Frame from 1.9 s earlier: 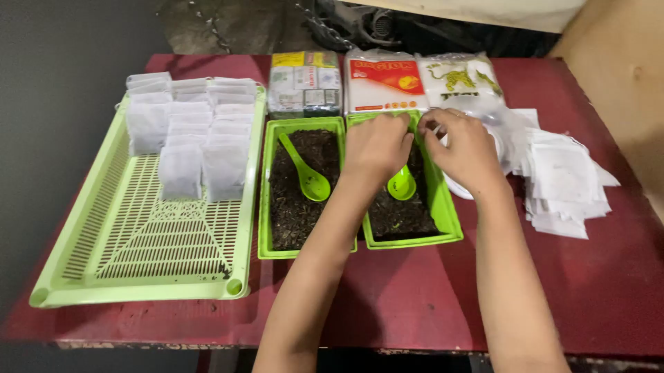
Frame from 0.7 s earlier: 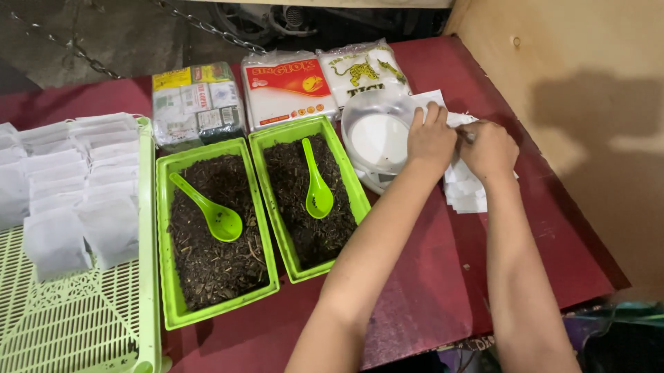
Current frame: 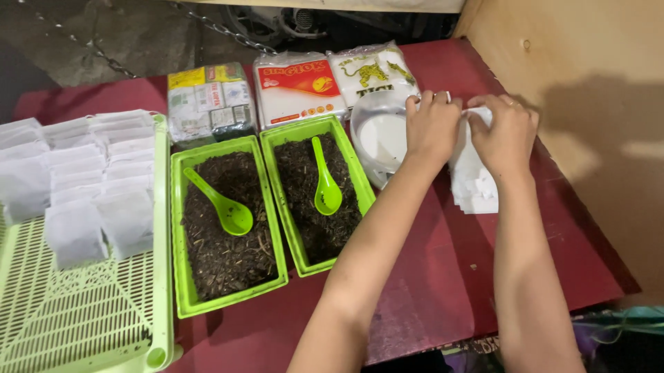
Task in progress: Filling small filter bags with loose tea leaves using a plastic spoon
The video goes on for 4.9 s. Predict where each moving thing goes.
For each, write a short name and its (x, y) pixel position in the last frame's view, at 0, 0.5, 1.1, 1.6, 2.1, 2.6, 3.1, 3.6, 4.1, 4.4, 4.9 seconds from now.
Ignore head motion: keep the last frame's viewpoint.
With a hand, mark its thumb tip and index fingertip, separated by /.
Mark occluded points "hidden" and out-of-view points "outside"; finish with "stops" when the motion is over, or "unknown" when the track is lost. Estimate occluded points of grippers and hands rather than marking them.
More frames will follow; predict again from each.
white drawstring filter bag: (469, 133) (373, 116) (268, 182) (263, 184) (265, 197) (250, 186) (251, 175) (252, 185) (256, 172) (252, 153) (258, 154)
left hand: (455, 113)/(457, 113) (363, 95)/(362, 91) (235, 148)/(241, 144) (246, 172)/(225, 165) (254, 175)/(243, 173) (237, 167)/(239, 162) (264, 186)/(238, 151) (246, 174)/(244, 167) (250, 184)/(233, 180) (240, 168)/(224, 175) (232, 176)/(224, 175)
right hand: (472, 116)/(470, 106) (388, 104)/(378, 97) (278, 142)/(266, 140) (266, 154)/(265, 151) (255, 156)/(269, 160) (264, 160)/(264, 157) (278, 163)/(275, 159) (270, 169)/(265, 146) (277, 153)/(279, 145) (268, 163)/(261, 148) (281, 159)/(281, 152)

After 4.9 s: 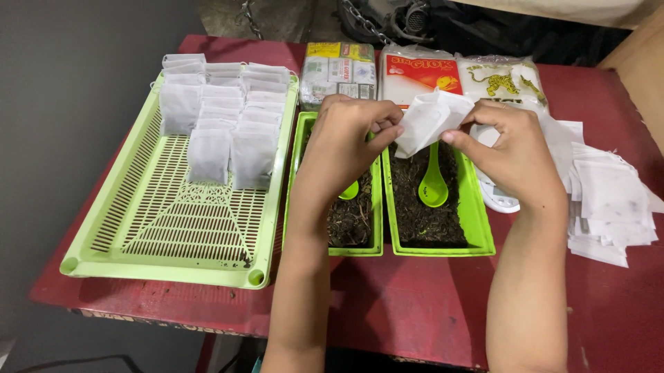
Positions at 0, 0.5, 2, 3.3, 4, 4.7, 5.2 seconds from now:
white drawstring filter bag: (430, 122) (444, 130) (406, 163) (393, 149) stops
green plastic spoon: (433, 177) (433, 177) (431, 190) (441, 168) (425, 150) (433, 159) (460, 145)
left hand: (403, 135)/(399, 131) (458, 182)/(448, 105) (405, 183)/(394, 153) (396, 167)/(380, 148) (396, 172)/(383, 155) (396, 167)/(381, 149) (396, 170)/(383, 155)
right hand: (444, 133)/(444, 127) (464, 129)/(471, 105) (431, 164)/(413, 132) (455, 155)/(446, 151) (439, 138)/(435, 133) (450, 138)/(442, 137) (499, 112)/(487, 110)

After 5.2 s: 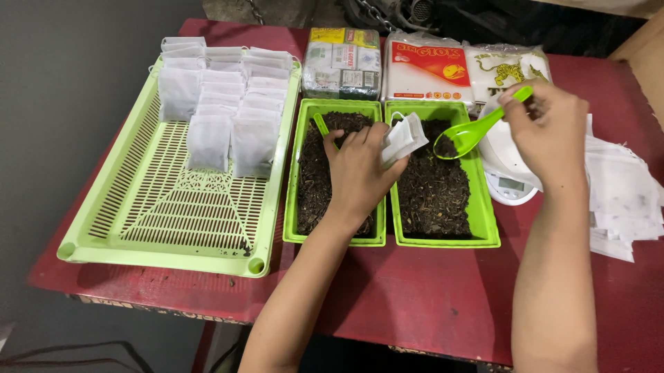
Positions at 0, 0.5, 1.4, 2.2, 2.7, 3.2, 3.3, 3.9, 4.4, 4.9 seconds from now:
white drawstring filter bag: (403, 140) (409, 153) (409, 147) (407, 146) (405, 144) (401, 139) (401, 140) (408, 147) (410, 154) (403, 146)
green plastic spoon: (474, 130) (486, 116) (453, 105) (440, 143) (442, 145) (456, 139) (461, 136) (488, 113) (470, 113) (464, 105)
left hand: (402, 159)/(389, 143) (411, 173)/(393, 153) (420, 169)/(394, 148) (406, 164)/(390, 143) (405, 161)/(389, 143) (401, 155)/(385, 145) (401, 155)/(384, 146) (408, 165)/(393, 155) (418, 171)/(394, 154) (414, 161)/(393, 147)
right hand: (511, 100)/(498, 98) (543, 88)/(530, 88) (505, 101)/(502, 105) (451, 129)/(442, 120) (454, 134)/(445, 124) (480, 115)/(474, 115) (487, 109)/(481, 115) (538, 82)/(530, 83) (502, 96)/(496, 96) (510, 93)/(501, 90)

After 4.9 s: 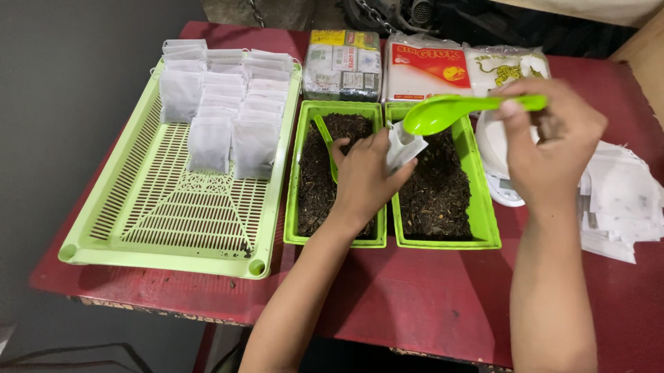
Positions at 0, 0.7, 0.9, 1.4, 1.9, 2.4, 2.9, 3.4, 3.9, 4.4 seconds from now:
white drawstring filter bag: (404, 148) (398, 141) (398, 141) (411, 135) (422, 129) (430, 121) (445, 90) (439, 85) (439, 87) (465, 73)
green plastic spoon: (462, 108) (454, 154) stops
left hand: (414, 162)/(393, 149) (404, 158)/(386, 148) (405, 159)/(386, 146) (432, 165)/(404, 130) (426, 133)/(410, 124) (429, 117)/(423, 108) (428, 132)/(421, 123) (422, 133)/(415, 139) (448, 139)/(441, 103) (434, 124)/(440, 109)
right hand: (509, 95)/(501, 92) (487, 130)/(482, 131) (460, 133)/(456, 130) (436, 132)/(428, 123) (460, 107)/(456, 102) (431, 141)/(424, 130) (447, 139)/(448, 99) (468, 123)/(475, 91) (465, 125)/(480, 91) (476, 109)/(475, 92)

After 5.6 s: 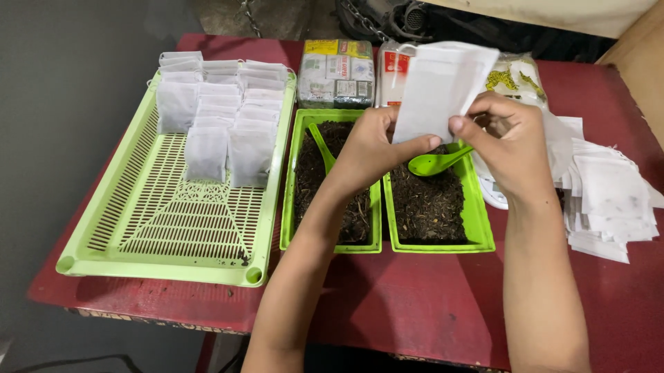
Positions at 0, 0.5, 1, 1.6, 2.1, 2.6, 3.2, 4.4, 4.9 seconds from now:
white drawstring filter bag: (441, 93) (451, 101) (441, 106) (447, 130) (436, 142) (429, 148) (438, 139) (427, 148) (421, 157)
left hand: (438, 142)/(437, 131) (435, 139)/(438, 130) (438, 146)/(419, 152) (442, 142)/(437, 113) (442, 135)/(436, 126) (428, 125)/(429, 121) (434, 131)/(425, 110) (436, 133)/(427, 119) (435, 135)/(426, 131)
right hand: (449, 122)/(456, 121) (446, 124)/(446, 116) (438, 138)/(441, 138) (445, 128)/(453, 123) (443, 128)/(447, 124) (464, 117)/(441, 109) (450, 124)/(455, 119) (444, 127)/(450, 120) (437, 135)/(438, 126)

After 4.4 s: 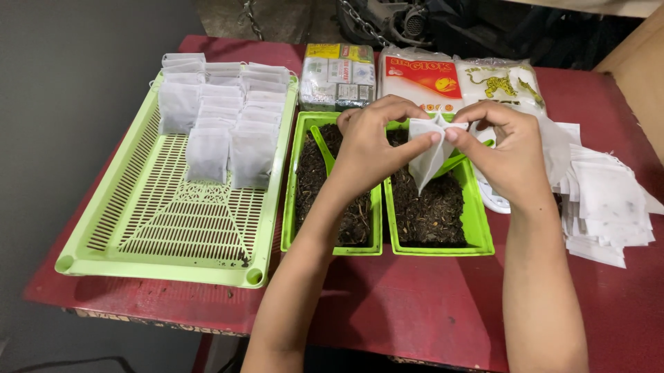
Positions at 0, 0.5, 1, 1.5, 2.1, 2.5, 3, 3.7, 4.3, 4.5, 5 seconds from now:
white drawstring filter bag: (430, 151) (423, 160) (433, 150) (431, 146) (417, 134) (411, 131) (412, 133) (414, 135) (401, 142) (405, 148) (413, 152)
green plastic spoon: (451, 162) (451, 162) (451, 162) (451, 162) (443, 159) (434, 150) (433, 151) (449, 152) (491, 123) (489, 122) (472, 116)
left hand: (439, 137)/(429, 123) (437, 138)/(429, 134) (452, 193)/(448, 140) (419, 184)/(422, 153) (405, 176)/(388, 148) (399, 172)/(385, 145) (400, 172)/(388, 140) (400, 174)/(383, 149) (380, 175)/(372, 157) (383, 181)/(379, 160) (403, 189)/(393, 163)
right hand: (446, 131)/(452, 124) (439, 138)/(440, 130) (455, 137)/(457, 127) (500, 107)/(473, 92) (478, 147)/(472, 144) (454, 128)/(450, 130) (448, 139)/(444, 133) (467, 130)/(467, 147) (553, 97)/(532, 100) (559, 97)/(536, 101) (527, 103)/(514, 102)

